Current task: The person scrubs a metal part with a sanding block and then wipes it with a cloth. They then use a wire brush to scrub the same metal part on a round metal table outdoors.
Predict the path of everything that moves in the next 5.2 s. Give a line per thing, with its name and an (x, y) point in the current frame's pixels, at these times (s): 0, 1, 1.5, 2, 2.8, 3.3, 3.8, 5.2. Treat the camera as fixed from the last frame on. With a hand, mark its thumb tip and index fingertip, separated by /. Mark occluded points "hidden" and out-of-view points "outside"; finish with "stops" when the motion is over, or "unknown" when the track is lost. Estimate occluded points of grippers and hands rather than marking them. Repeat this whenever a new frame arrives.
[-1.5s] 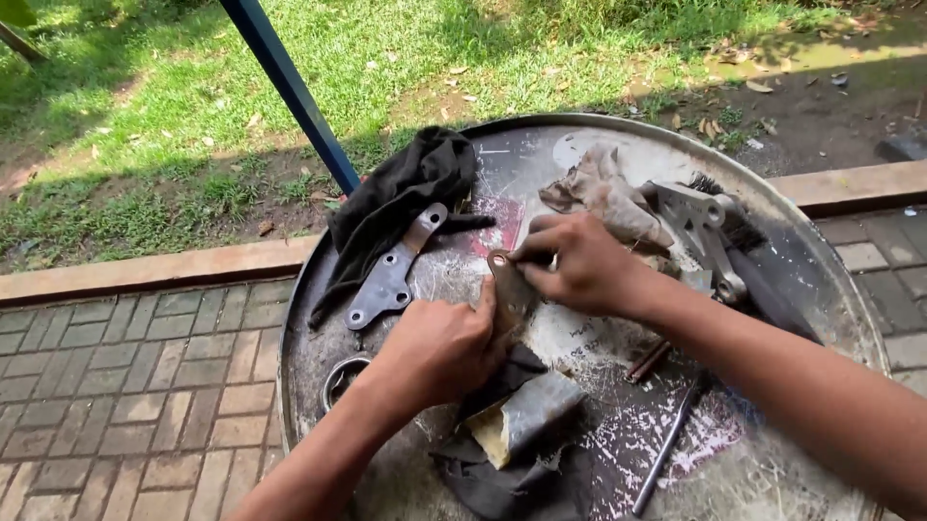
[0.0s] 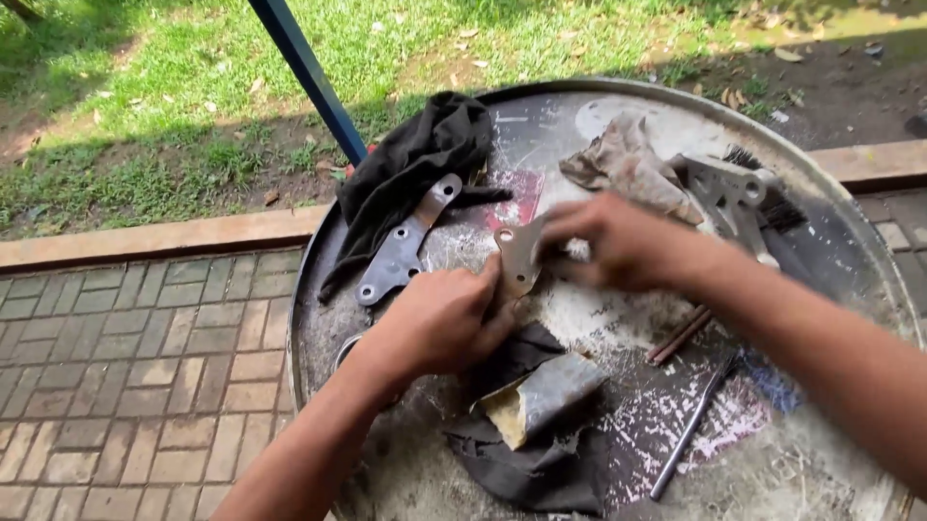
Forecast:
rusty brown metal bracket with holes: (517, 266) (517, 266) (516, 267) (517, 265) (511, 273) (513, 280) (506, 291) (505, 279)
small dark piece of sandpaper: (552, 247) hidden hidden hidden (541, 258) (527, 265) (516, 281) hidden
left hand: (515, 311)/(496, 258) (513, 313)/(499, 271) (514, 319)/(499, 284) (519, 316)/(502, 279) (517, 318)/(498, 279) (514, 318)/(487, 301) (509, 320)/(478, 310) (512, 317)/(481, 316)
right hand: (551, 270)/(539, 269) (588, 266)/(526, 256) (558, 267)/(526, 257) (549, 264)/(526, 253) (545, 278)/(514, 269) (523, 267)/(506, 273) (509, 275)/(492, 285) (521, 289)/(500, 298)

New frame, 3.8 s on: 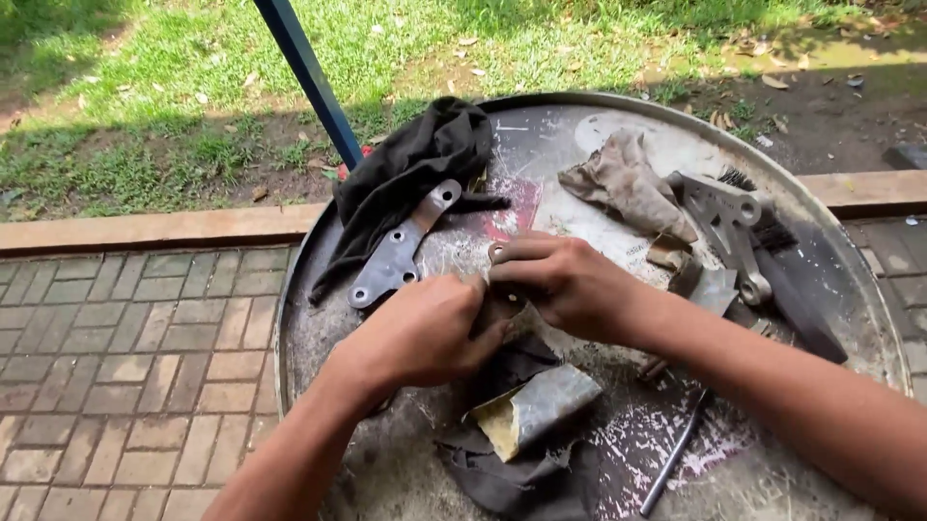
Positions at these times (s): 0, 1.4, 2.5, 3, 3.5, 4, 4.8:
rusty brown metal bracket with holes: (504, 297) (504, 285) (499, 283) (499, 286) (503, 270) (511, 274) (519, 273)
small dark piece of sandpaper: (514, 287) hidden hidden hidden hidden (546, 244) (547, 263)
left hand: (506, 326)/(474, 315) (510, 323)/(477, 321) (508, 325)/(480, 314) (516, 333)/(484, 326) (506, 333)/(480, 325) (503, 317)/(477, 296) (511, 321)/(497, 293)
right hand: (507, 280)/(490, 290) (519, 295)/(498, 303) (498, 277)/(497, 274) (503, 262)/(499, 267) (502, 291)/(500, 287) (552, 250)/(529, 241) (528, 280)/(518, 269)

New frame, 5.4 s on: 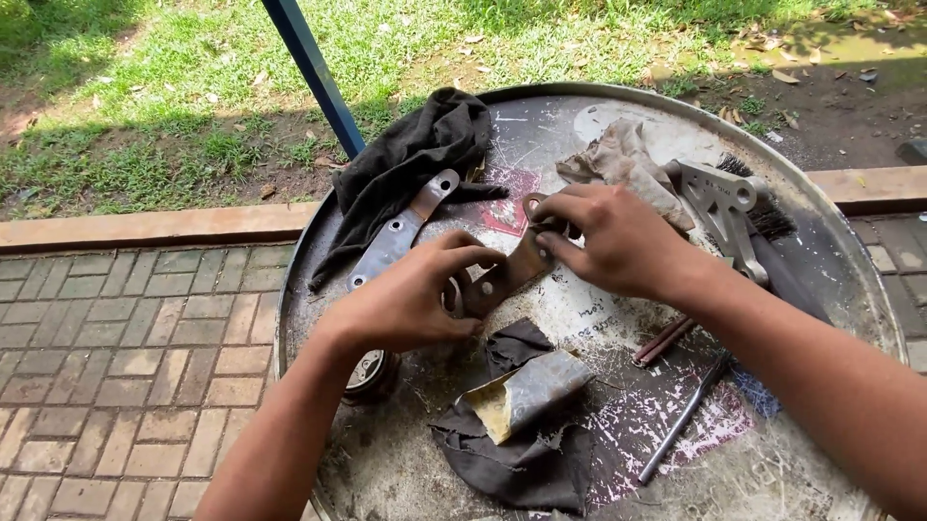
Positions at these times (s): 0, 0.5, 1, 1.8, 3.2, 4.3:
rusty brown metal bracket with holes: (520, 266) (531, 245) (527, 247) (523, 267) stops
small dark piece of sandpaper: (549, 226) (609, 171) (604, 178) (584, 204) (552, 230) (549, 222)
left hand: (472, 326)/(502, 264) (479, 309)/(496, 276) (495, 299)/(496, 259) (517, 319)/(487, 292) (527, 326)/(494, 302) (512, 314)/(497, 285)
right hand: (542, 240)/(538, 228) (599, 179)/(598, 173) (595, 185)/(590, 177) (570, 211)/(562, 209) (537, 246)/(531, 244) (538, 225)/(527, 219)

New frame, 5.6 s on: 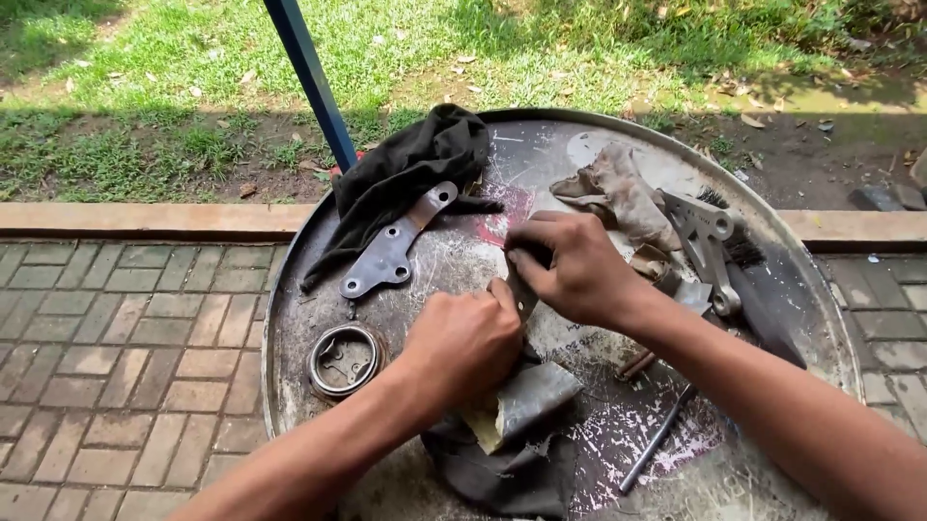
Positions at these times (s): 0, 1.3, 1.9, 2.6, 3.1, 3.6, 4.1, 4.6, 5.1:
small dark piece of sandpaper: (529, 249) (528, 252) (525, 240) (525, 250) (534, 227) (540, 233) (533, 231) (538, 236) (542, 238)
left hand: (497, 326)/(490, 291) (501, 326)/(495, 283) (500, 325)/(490, 286) (502, 327)/(492, 283) (516, 330)/(490, 281) (511, 332)/(488, 281) (497, 326)/(489, 282) (488, 327)/(491, 287) (489, 320)/(493, 281)
right hand: (518, 255)/(499, 248) (516, 256)/(498, 248) (510, 237)/(497, 232) (513, 254)/(497, 248) (519, 228)/(506, 221) (530, 240)/(518, 229) (522, 234)/(511, 225) (531, 241)/(519, 233) (532, 245)/(523, 236)

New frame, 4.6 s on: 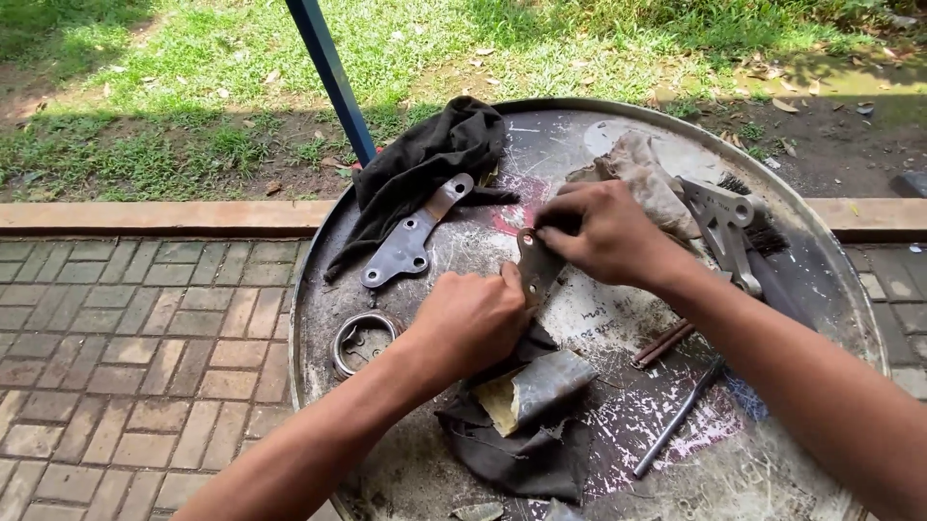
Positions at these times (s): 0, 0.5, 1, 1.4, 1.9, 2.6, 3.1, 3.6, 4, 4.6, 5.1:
small dark piece of sandpaper: (553, 226) (557, 228) (555, 230) (555, 228) (577, 231) (569, 232) (569, 232) (553, 255) (553, 263) (550, 260) (564, 244)
left hand: (504, 315)/(507, 276) (505, 308)/(509, 271) (505, 307)/(509, 274) (505, 305)/(509, 273) (504, 305)/(507, 276) (514, 310)/(513, 276) (510, 311)/(509, 277) (526, 318)/(505, 278) (536, 317)/(503, 293) (535, 316)/(507, 294) (525, 309)/(501, 296)
right hand: (546, 231)/(535, 223) (548, 234)/(538, 226) (548, 236)/(538, 229) (546, 236)/(538, 234) (569, 238)/(564, 238) (558, 240)/(554, 242) (561, 243)/(556, 245) (544, 270)/(530, 266) (537, 279)/(528, 283) (539, 286)/(524, 274) (559, 276)/(550, 269)

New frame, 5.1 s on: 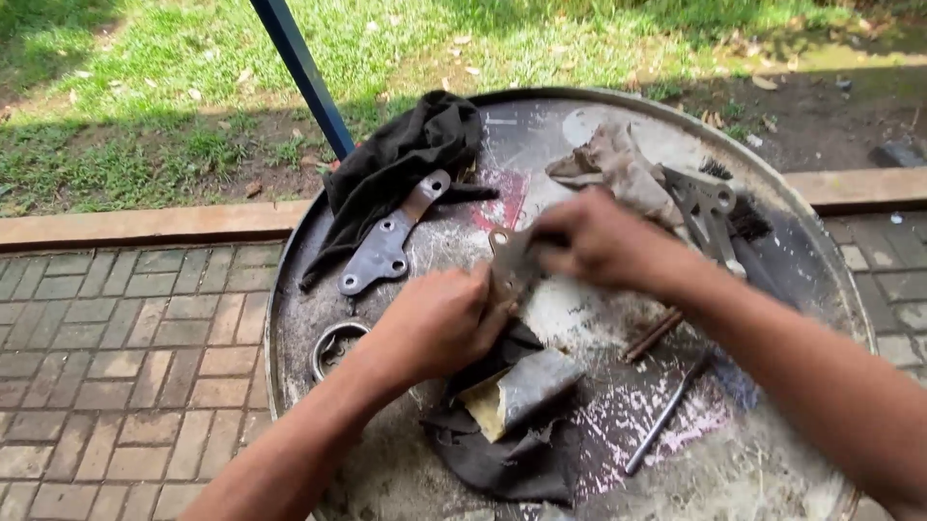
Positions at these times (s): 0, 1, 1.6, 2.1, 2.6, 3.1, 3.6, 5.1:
small dark piece of sandpaper: (545, 242) (537, 235) (538, 236) (530, 248) (536, 240) (539, 242) (534, 257) (536, 245)
right hand: (540, 275)/(531, 268) (527, 237)/(522, 231) (523, 249)/(514, 246) (513, 263)/(499, 257) (523, 252)/(512, 248) (523, 266)/(512, 261) (513, 277)/(500, 276) (521, 265)/(508, 259)

